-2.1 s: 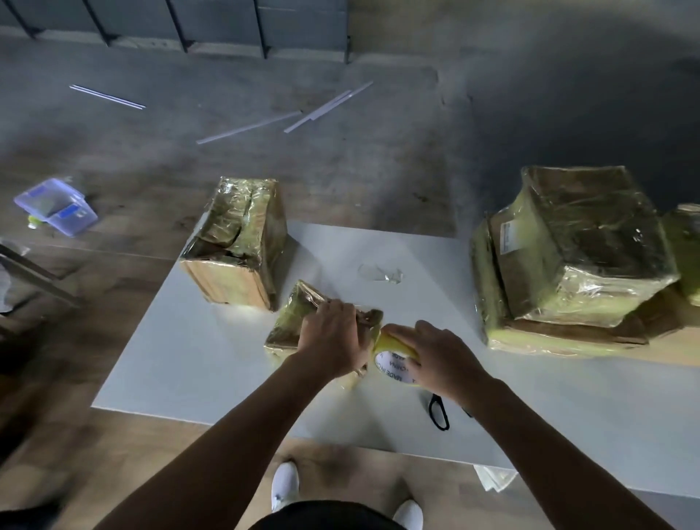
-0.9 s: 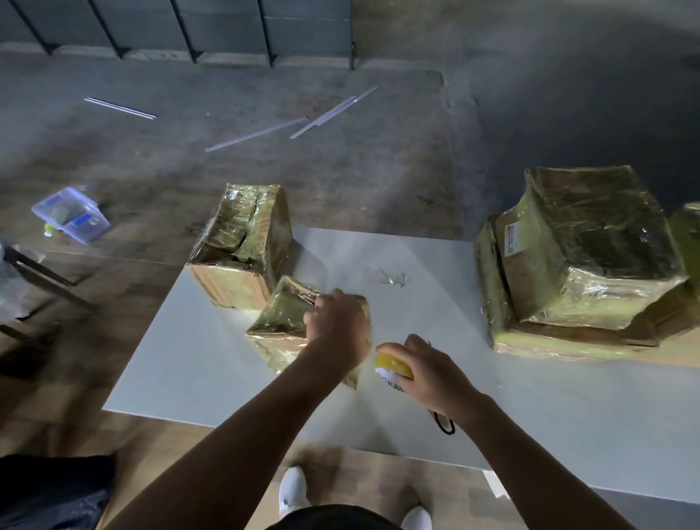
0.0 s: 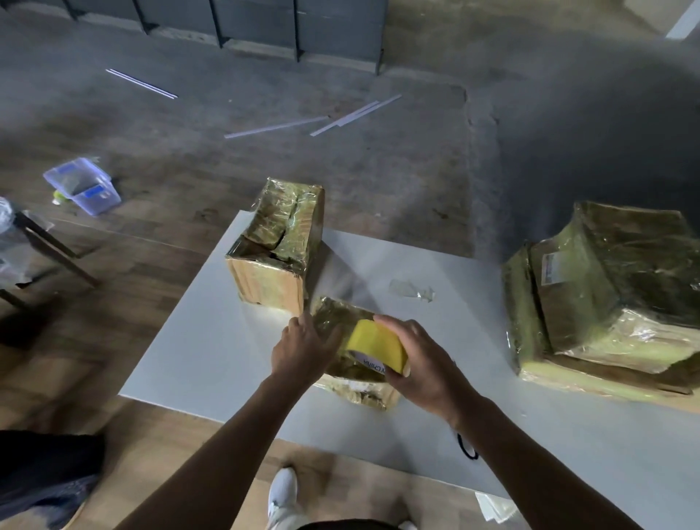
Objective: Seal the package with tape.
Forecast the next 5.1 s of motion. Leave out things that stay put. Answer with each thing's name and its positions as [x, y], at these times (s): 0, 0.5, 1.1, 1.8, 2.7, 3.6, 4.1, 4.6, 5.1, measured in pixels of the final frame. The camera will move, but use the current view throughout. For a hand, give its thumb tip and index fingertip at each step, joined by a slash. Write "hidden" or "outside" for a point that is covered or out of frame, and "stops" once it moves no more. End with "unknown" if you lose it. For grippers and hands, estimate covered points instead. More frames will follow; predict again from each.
small taped package with shipping label: [352, 355] [360, 348] [353, 349] [355, 349] [391, 351] [355, 333] [351, 335] [359, 332] [351, 332]
yellow packing tape roll: [375, 349] [409, 357] [414, 348] [425, 384] [447, 355] [420, 337] [402, 324] [433, 367] [414, 371]
left hand: [340, 323]/[312, 321] [339, 334]/[320, 310] [375, 337]/[359, 329] [399, 360]/[375, 336] [391, 318]/[378, 316] [338, 305]/[314, 307] [335, 306]/[331, 303] [366, 313]/[353, 300] [412, 340]/[369, 308]
right hand: [386, 369]/[369, 315] [403, 351]/[392, 320] [414, 359]/[407, 313] [427, 376]/[410, 346] [454, 360]/[449, 312] [431, 337]/[404, 298] [404, 336]/[396, 294] [425, 365]/[414, 336] [413, 368]/[398, 344]

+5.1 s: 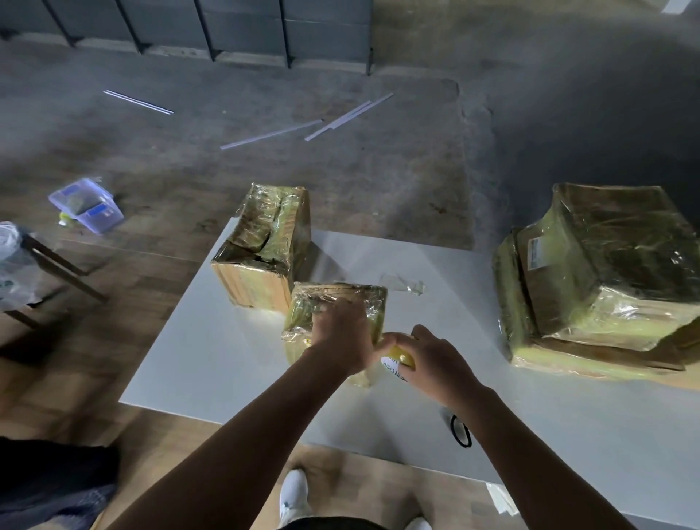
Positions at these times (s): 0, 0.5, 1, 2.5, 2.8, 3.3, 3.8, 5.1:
small taped package with shipping label: [334, 328] [329, 331] [350, 355] [346, 343] [346, 342] [344, 361] [339, 377] [328, 379]
yellow packing tape roll: [398, 362] [394, 357] [351, 344] [417, 368] [416, 374] [418, 361] [410, 376] [426, 392]
black-handled scissors: [460, 424] [460, 424] [460, 424] [460, 424] [460, 424] [460, 424] [460, 424] [468, 394]
left hand: [393, 331]/[351, 303] [369, 325]/[354, 301] [311, 330]/[306, 342] [378, 360]/[374, 346] [375, 389]/[374, 354] [353, 354]/[366, 327] [361, 357]/[375, 330] [428, 382]/[424, 383]
right hand: [396, 359]/[381, 336] [396, 362]/[379, 326] [364, 361]/[340, 318] [420, 369]/[405, 340] [420, 380]/[407, 347] [434, 364]/[421, 326] [429, 376]/[420, 356] [466, 407]/[472, 394]

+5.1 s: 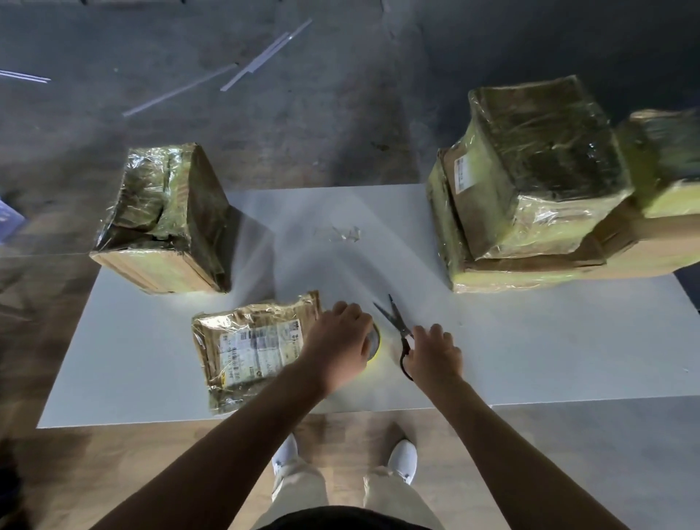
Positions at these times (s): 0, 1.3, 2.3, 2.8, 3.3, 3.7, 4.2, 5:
yellow packing tape roll: [363, 341] [363, 342] [362, 341] [359, 343] [360, 343] [361, 341] [362, 342] [372, 355]
black-handled scissors: [405, 333] [398, 341] [328, 341] [265, 370] [240, 372] [235, 363] [240, 361] [292, 341]
left hand: [362, 331]/[361, 332] [356, 366]/[363, 359] [351, 367]/[362, 357] [353, 365]/[360, 361] [334, 402]/[344, 392] [336, 398]/[346, 390] [339, 395]/[348, 389] [351, 374]/[362, 372]
right hand: [412, 343]/[417, 329] [414, 354]/[421, 337] [393, 315]/[407, 319] [379, 323]/[382, 311] [356, 325]/[363, 315] [354, 318]/[358, 309] [349, 320]/[352, 315] [374, 321]/[383, 309]

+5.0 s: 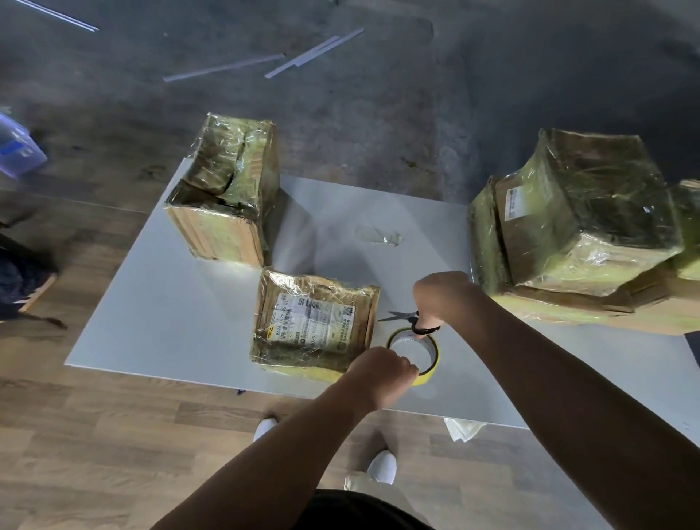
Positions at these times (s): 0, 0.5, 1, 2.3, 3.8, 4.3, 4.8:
small taped package with shipping label: [314, 325] [314, 325] [314, 325] [317, 328] [359, 237] [345, 258] [368, 228]
black-handled scissors: [410, 319] [446, 341] [439, 344] [443, 354] stops
left hand: [385, 370]/[394, 371] [403, 362]/[405, 366] [406, 371]/[414, 361] [299, 297]/[259, 270] [334, 263]/[322, 207] [326, 269]/[335, 225] [340, 227]/[304, 178]
right hand: [420, 324]/[434, 314] [456, 348]/[458, 345] [450, 341]/[448, 335] [353, 294]/[370, 289] [400, 257]/[415, 204] [364, 297]/[352, 238] [391, 242]/[406, 234]

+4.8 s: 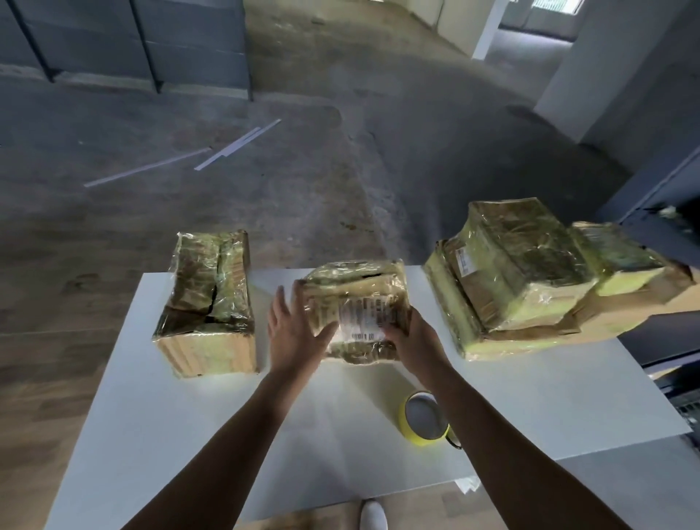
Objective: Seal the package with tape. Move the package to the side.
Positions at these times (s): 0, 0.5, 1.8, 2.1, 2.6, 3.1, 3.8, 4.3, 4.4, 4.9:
small taped package with shipping label: [355, 311] [375, 316] [415, 302] stops
taped cardboard box with loose crumpled flaps: [208, 305] [208, 305] [208, 305] [208, 305] [208, 305] [234, 336] [281, 367] [289, 375] stops
left hand: [337, 320]/[293, 281] [347, 303]/[340, 288] [405, 307]/[386, 297] [368, 296]/[361, 288] [217, 280]/[226, 263] [202, 326]/[190, 342] [261, 335]/[258, 336] [274, 348]/[273, 346] [273, 350]/[274, 342] [270, 354]/[273, 352]
right hand: [385, 323]/[394, 311] [421, 303]/[432, 286] [443, 304]/[442, 291] [384, 302]/[380, 287] [263, 290]/[264, 277] [235, 328]/[265, 322] [306, 338]/[315, 332] [322, 337]/[299, 309] [319, 338]/[296, 307] [332, 347]/[299, 303]

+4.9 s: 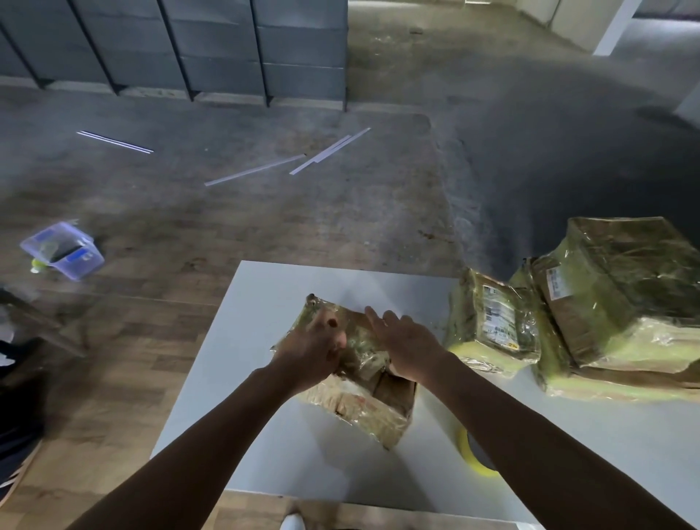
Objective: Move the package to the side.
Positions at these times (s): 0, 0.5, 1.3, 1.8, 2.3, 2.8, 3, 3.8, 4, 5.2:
yellow packing tape roll: [478, 450] [478, 450] [478, 450] [478, 450] [478, 450] [478, 450] [478, 450] [478, 450] [478, 450] [486, 406]
taped cardboard box with loose crumpled flaps: [350, 369] [355, 370] [358, 374] [357, 377] [354, 381] [353, 389] [350, 391] [332, 385] [334, 383] [350, 390]
left hand: [337, 346]/[340, 344] [339, 347]/[359, 338] [340, 352]/[353, 354] [342, 357]/[358, 352] [326, 363]/[365, 357] [339, 360]/[367, 350] [348, 371]/[360, 342] [376, 404]/[371, 406] [382, 408]/[386, 406] [476, 422]/[457, 414]
right hand: [396, 351]/[369, 303] [380, 342]/[369, 306] [388, 340]/[369, 309] [376, 351]/[367, 314] [377, 348]/[366, 316] [374, 354]/[363, 326] [370, 345]/[360, 331] [374, 340]/[382, 343] [399, 341]/[399, 329] [507, 411]/[515, 420]

